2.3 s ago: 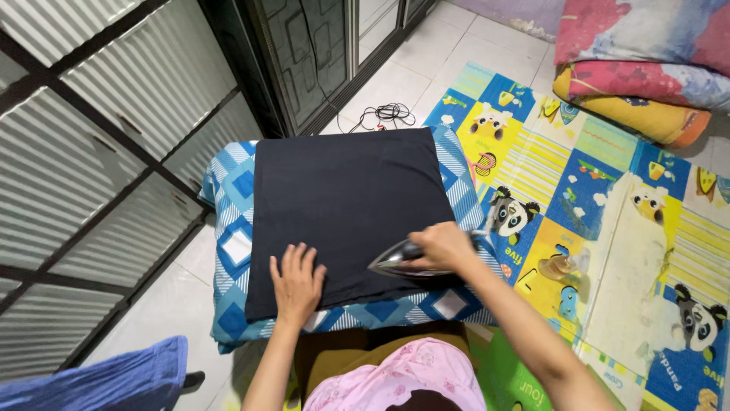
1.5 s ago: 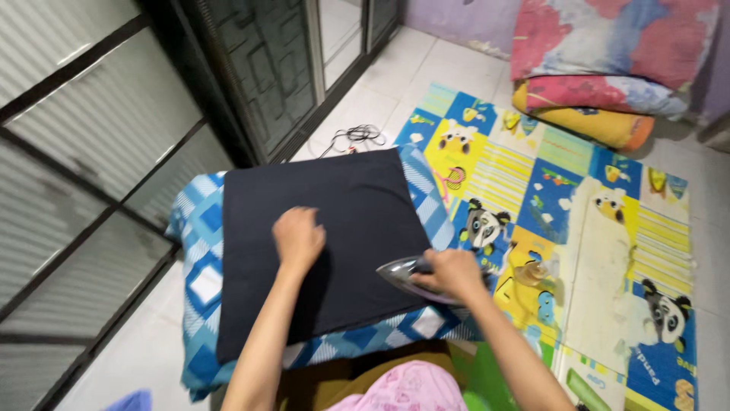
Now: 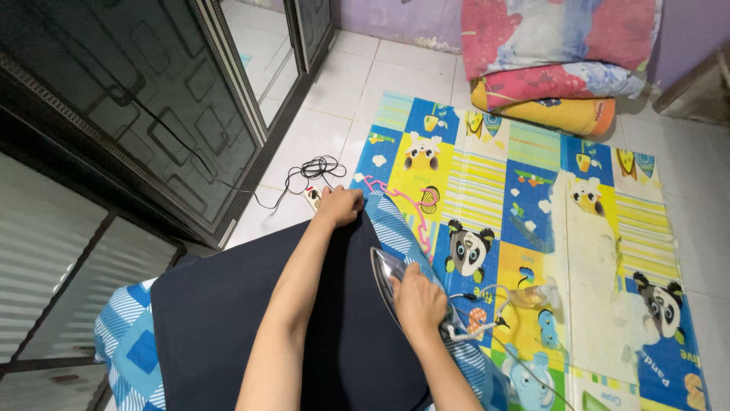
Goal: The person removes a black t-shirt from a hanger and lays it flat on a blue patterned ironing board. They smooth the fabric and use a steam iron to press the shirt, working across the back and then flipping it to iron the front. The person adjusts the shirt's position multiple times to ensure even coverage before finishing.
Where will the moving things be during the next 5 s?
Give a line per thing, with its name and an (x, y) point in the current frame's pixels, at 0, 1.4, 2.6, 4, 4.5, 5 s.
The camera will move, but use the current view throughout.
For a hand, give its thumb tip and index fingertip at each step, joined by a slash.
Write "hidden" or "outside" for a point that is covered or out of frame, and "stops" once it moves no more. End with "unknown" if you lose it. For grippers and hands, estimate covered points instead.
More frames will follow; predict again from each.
black t-shirt: (268, 320) (286, 348) stops
steam iron: (399, 291) (376, 259) (265, 267) (339, 270) (202, 349) (347, 287)
left hand: (354, 209)/(357, 208) (321, 253)/(302, 231) (164, 282)/(168, 295) (167, 328)/(169, 343) (190, 390)/outside (185, 406)/outside
right hand: (391, 278)/(413, 279) (366, 243)/(385, 236) (253, 273)/(261, 246) (332, 272)/(344, 246) (185, 362)/(190, 332) (331, 286)/(349, 264)

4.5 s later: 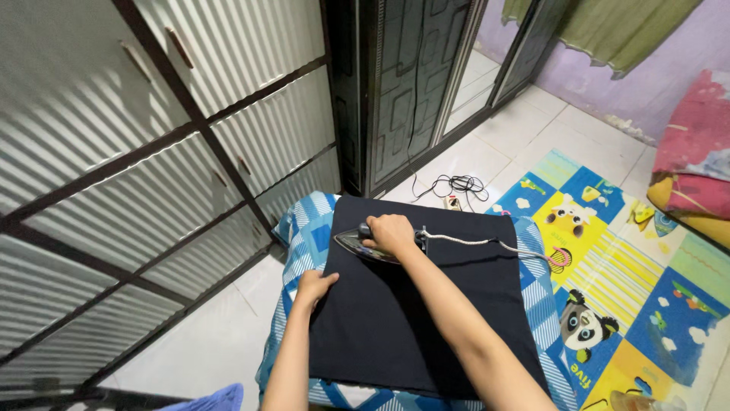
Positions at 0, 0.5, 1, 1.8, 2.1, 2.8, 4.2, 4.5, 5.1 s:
steam iron: (376, 242) (492, 262) (509, 345) (473, 382) (546, 384) (442, 347) (564, 348) (621, 323) (609, 304)
left hand: (335, 272)/(325, 286) (333, 278)/(327, 291) (331, 311)/(326, 317) (318, 325)/(303, 338) (320, 326)/(304, 326) (327, 335)/(304, 322) (419, 324)/(404, 296) (471, 316)/(453, 280) (467, 312)/(453, 274)
right hand: (364, 243)/(375, 227) (480, 253)/(501, 245) (502, 346)/(525, 333) (462, 388)/(476, 366) (530, 378)/(557, 368) (433, 342)/(446, 322) (558, 324)/(587, 327) (620, 321)/(644, 325) (598, 309)/(617, 317)

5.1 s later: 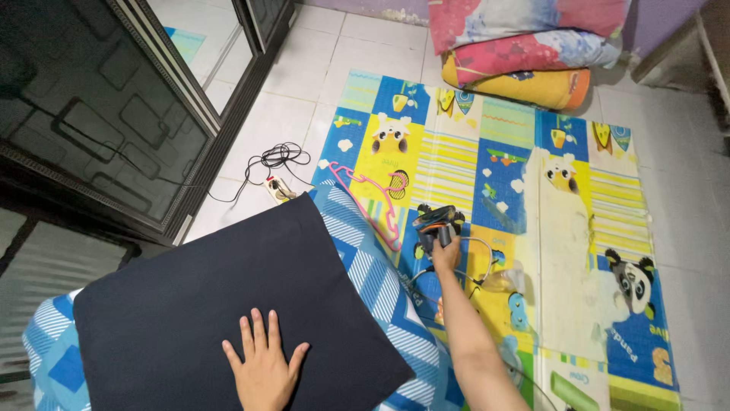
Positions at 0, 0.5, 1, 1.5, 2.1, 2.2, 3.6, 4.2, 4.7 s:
black t-shirt: (234, 320) (234, 320) (234, 320) (234, 320) (236, 287) (223, 239) (265, 339) (267, 322) (243, 323)
left hand: (304, 343)/(270, 310) (305, 343)/(271, 312) (306, 341)/(272, 309) (148, 389)/(101, 390) (46, 336)/(79, 318) (12, 276)/(35, 271) (114, 392)/outside (125, 260)/(114, 263) (250, 191)/(248, 202)
right hand: (435, 233)/(450, 231) (445, 234)/(459, 233) (439, 242)/(458, 239) (411, 263)/(415, 263) (345, 223)/(334, 209) (325, 164)/(314, 165) (364, 250)/(363, 258) (371, 175)/(371, 173) (322, 178)/(330, 178)

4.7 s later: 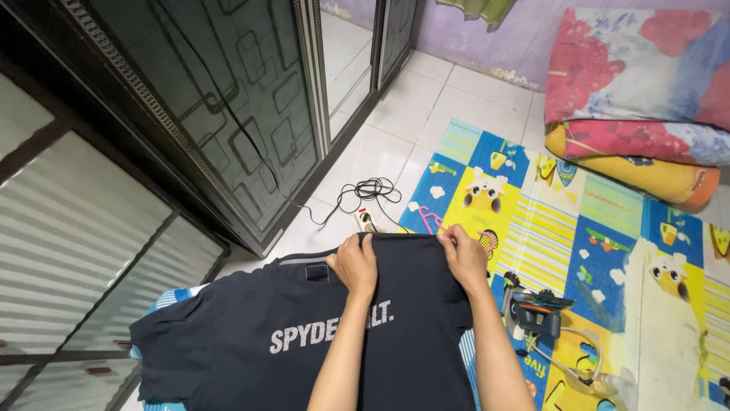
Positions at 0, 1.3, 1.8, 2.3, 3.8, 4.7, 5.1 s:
black t-shirt: (325, 360) (345, 403) outside outside outside outside outside
left hand: (369, 234)/(363, 243) outside outside (308, 400)/(293, 390) (361, 280)/(351, 280) (422, 333)/(412, 298) (393, 323)/(366, 301)
right hand: (438, 236)/(445, 237) outside outside (493, 326)/(493, 315) (427, 282)/(444, 285) (544, 331)/(556, 329) (552, 319)/(556, 322)

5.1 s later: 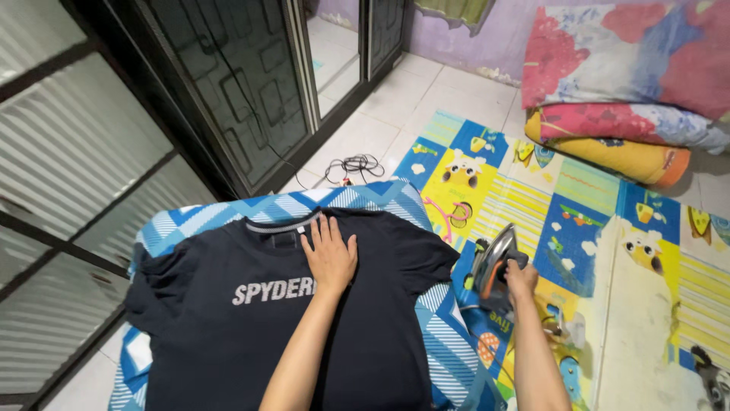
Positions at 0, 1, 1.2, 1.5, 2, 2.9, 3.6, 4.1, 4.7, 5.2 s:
black t-shirt: (285, 325) (285, 325) (285, 325) (285, 325) (285, 325) (285, 325) (285, 325) (285, 325) (285, 325) (311, 329)
steam iron: (498, 269) (384, 259) (375, 239) (376, 237) (371, 260) (377, 245) (365, 226) (368, 230) (377, 240) (333, 273)
left hand: (353, 237)/(330, 217) (332, 205)/(323, 205) (334, 205)/(319, 199) (332, 208)/(324, 205) (328, 202)/(325, 205) (330, 209)/(320, 215) (320, 208)/(311, 212) (319, 209)/(310, 213) (262, 213)/(248, 207) (222, 238)/(212, 233)
right hand: (506, 255)/(511, 259) (375, 233)/(395, 233) (369, 212)/(388, 212) (370, 208)/(388, 210) (359, 238)/(381, 233) (361, 229)/(380, 219) (347, 212)/(367, 200) (351, 214)/(371, 203) (362, 228)/(381, 213) (318, 272)/(330, 247)

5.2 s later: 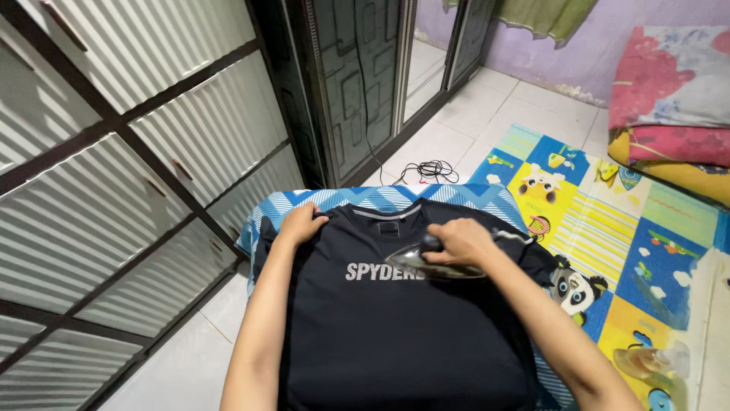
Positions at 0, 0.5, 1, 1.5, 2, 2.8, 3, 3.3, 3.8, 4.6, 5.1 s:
steam iron: (433, 260) (378, 243) (401, 264) (378, 251) (356, 233) (350, 232) (350, 231) (340, 234) (318, 230) (323, 220) (321, 225)
left hand: (326, 219)/(316, 214) (322, 213)/(312, 215) (342, 208)/(332, 209) (337, 198)/(331, 197) (315, 224)/(304, 223) (291, 227)/(288, 230) (286, 231)/(279, 234) (284, 228)/(276, 234) (275, 249)/(268, 248) (230, 244)/(219, 254) (289, 291)/(271, 302)
right hand: (426, 257)/(437, 235) (363, 234)/(382, 220) (388, 255)/(403, 239) (362, 239)/(381, 224) (343, 222)/(362, 210) (335, 217)/(353, 205) (336, 217)/(354, 205) (327, 230)/(337, 211) (306, 224)/(317, 207) (307, 206)/(324, 194) (306, 212)/(321, 197)

